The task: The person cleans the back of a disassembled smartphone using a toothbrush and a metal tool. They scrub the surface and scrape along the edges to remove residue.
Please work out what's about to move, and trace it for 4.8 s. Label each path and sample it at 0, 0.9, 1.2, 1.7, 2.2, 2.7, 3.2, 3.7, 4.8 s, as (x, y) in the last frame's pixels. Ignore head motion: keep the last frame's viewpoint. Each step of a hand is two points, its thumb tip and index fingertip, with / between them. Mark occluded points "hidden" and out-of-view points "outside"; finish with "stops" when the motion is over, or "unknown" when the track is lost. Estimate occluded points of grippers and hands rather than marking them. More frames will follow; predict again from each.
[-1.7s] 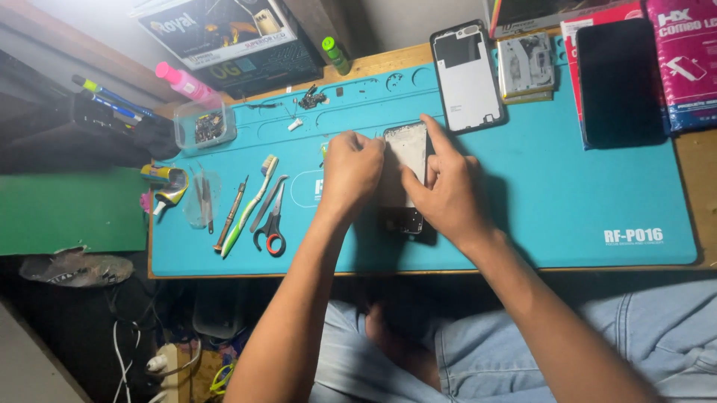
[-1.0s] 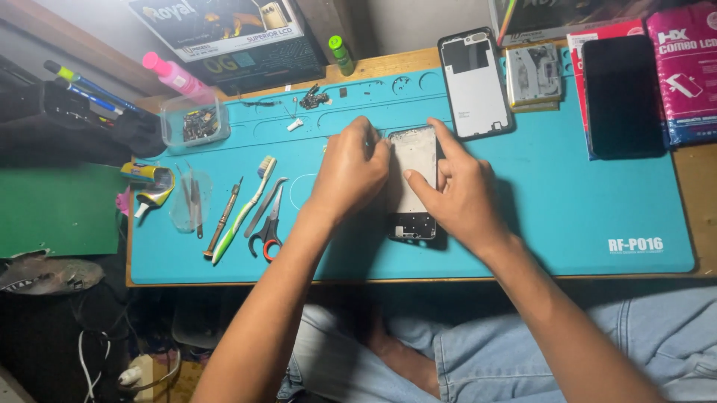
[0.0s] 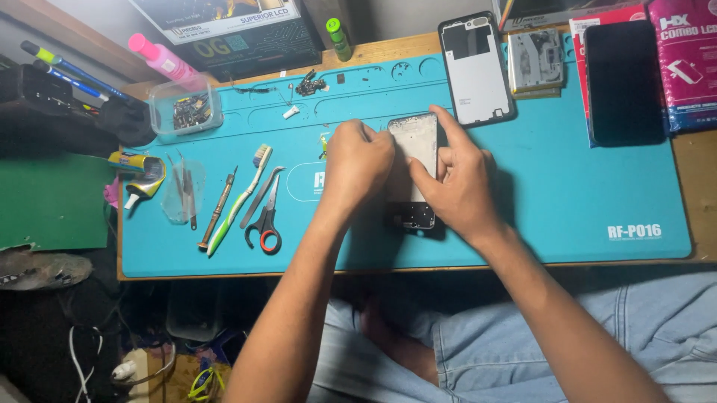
thin metal scraper tool: hidden hidden (374, 273) hidden hidden hidden hidden hidden (190, 223)
left hand: (381, 137)/(376, 152) (383, 177)/(377, 194) (382, 222)/(379, 239) (385, 165)/(381, 179) (387, 126)/(383, 143) (391, 125)/(384, 139) (380, 161)/(378, 178) (382, 206)/(379, 223) (205, 214)/(196, 200)

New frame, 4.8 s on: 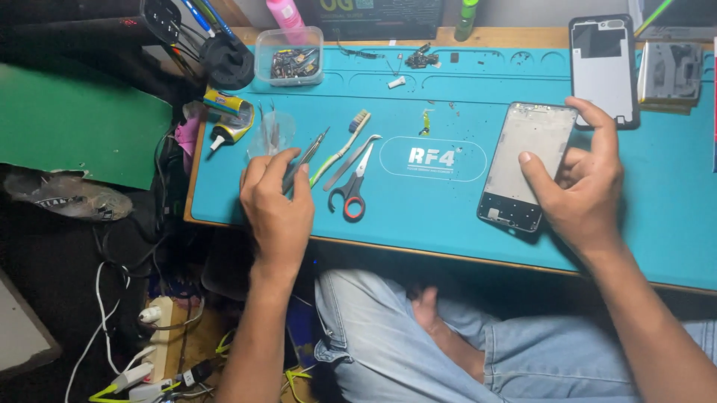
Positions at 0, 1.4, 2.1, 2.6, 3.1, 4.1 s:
curved metal tweezers: (351, 162) (449, 221) (450, 216) (446, 222) (453, 217) (457, 195)
thin metal scraper tool: (291, 174) (308, 182) stops
left hand: (301, 168)/(297, 151) (469, 216)/(460, 223) (472, 210)/(464, 218) (472, 213)/(463, 229) (475, 209)/(468, 220) (479, 183)/(473, 195)

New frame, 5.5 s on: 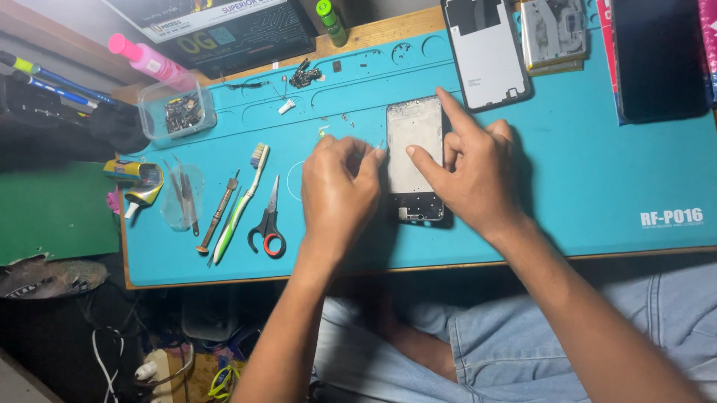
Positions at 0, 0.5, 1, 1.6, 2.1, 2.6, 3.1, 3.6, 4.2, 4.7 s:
curved metal tweezers: (361, 170) (365, 120) hidden hidden hidden hidden (367, 236) (362, 178) (360, 178) (362, 193)
left hand: (376, 150)/(374, 164) (378, 109)/(371, 124) (374, 115)/(368, 130) (374, 122)/(369, 134) (373, 118)/(368, 128) (375, 149)/(371, 156) (380, 227)/(376, 232) (379, 170)/(374, 176) (378, 172)/(371, 182) (380, 182)/(371, 189)

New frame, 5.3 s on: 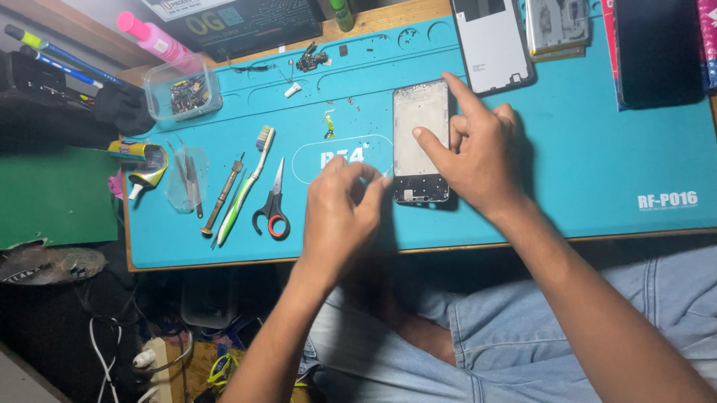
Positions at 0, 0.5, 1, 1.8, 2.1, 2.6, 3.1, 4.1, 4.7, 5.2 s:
disassembled smartphone frame: (421, 141) (436, 139) (445, 151) (453, 147) stops
curved metal tweezers: (369, 188) (358, 219) (367, 214) (364, 198) (368, 192) (370, 191) (369, 185) (368, 184) (368, 184) (394, 215)
left hand: (385, 178)/(378, 185) (369, 209)/(371, 215) (379, 205)/(380, 208) (378, 182)/(377, 191) (381, 179)/(379, 189) (382, 179)/(381, 190) (380, 171)/(378, 183) (380, 168)/(378, 180) (382, 168)/(377, 179) (438, 234)/(427, 198)
right hand: (420, 131)/(441, 74) (434, 128)/(474, 82) (445, 138)/(498, 108) (453, 138)/(503, 109) (454, 136)/(505, 109) (454, 135)/(505, 108) (459, 129)/(504, 106) stops

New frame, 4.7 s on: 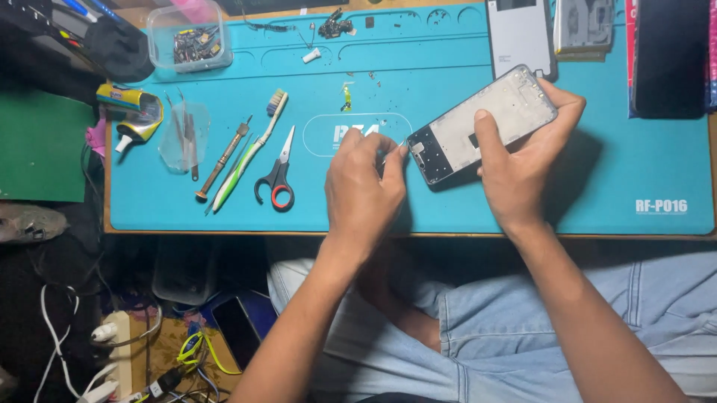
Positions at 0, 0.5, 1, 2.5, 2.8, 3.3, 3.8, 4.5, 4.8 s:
curved metal tweezers: (384, 161) (424, 189) hidden (375, 165) (375, 165) (375, 160) (373, 162) (367, 158) (387, 149)
left hand: (401, 147)/(394, 158) (472, 210)/(459, 174) unknown
right hand: (487, 110)/(536, 90) (485, 113)/(535, 90) (481, 117)/(531, 91) (476, 114)/(525, 93) (475, 113)/(523, 94) (476, 111)/(521, 93) (475, 110)/(521, 91) (475, 112)/(524, 84) (485, 112)/(533, 80)

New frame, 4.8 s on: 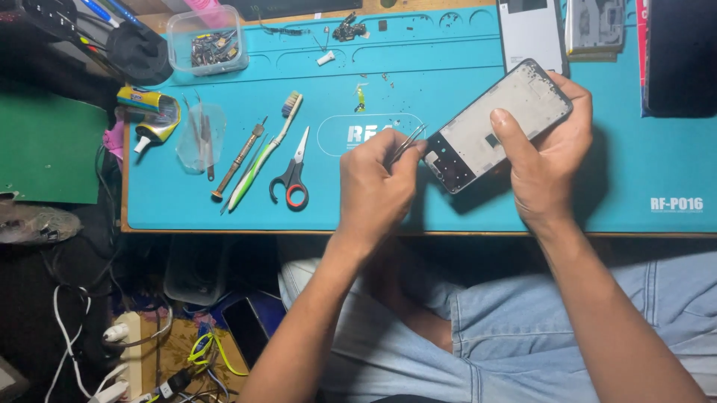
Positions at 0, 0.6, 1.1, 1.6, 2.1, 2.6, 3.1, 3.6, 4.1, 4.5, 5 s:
disassembled smartphone frame: (496, 127) (479, 142) (486, 140) (498, 125) (482, 141) (487, 153) (486, 154) (495, 164) (469, 164) (476, 172) (485, 169)
green and white toothbrush: (266, 152) (266, 152) (253, 131) (396, 197) (390, 205) (382, 189) (365, 159) (360, 150) (371, 154) (351, 158) (363, 157)
curved metal tweezers: (402, 148) (225, 136) (236, 150) (246, 162) stops
precision screwdriver: (240, 160) (240, 160) (190, 182) (225, 163) stops
left hand: (419, 143)/(407, 170) (236, 140)/(226, 115) (256, 134)/(257, 130) (388, 216)/(404, 196) (382, 223)/(405, 213) (384, 212)/(402, 205) (365, 182)/(391, 164) (355, 168)/(381, 146) (352, 183)/(378, 145) (349, 186)/(364, 147) (348, 185)/(367, 149)
right hand: (500, 112)/(547, 80) (478, 120)/(505, 82) (494, 114)/(519, 80) (566, 71)/(488, 69) (489, 60)/(430, 95) (474, 69)/(429, 131) (484, 80)/(431, 108) (490, 90)/(434, 118) (471, 103)/(421, 118) (476, 107)/(422, 121) (484, 105)/(427, 120)

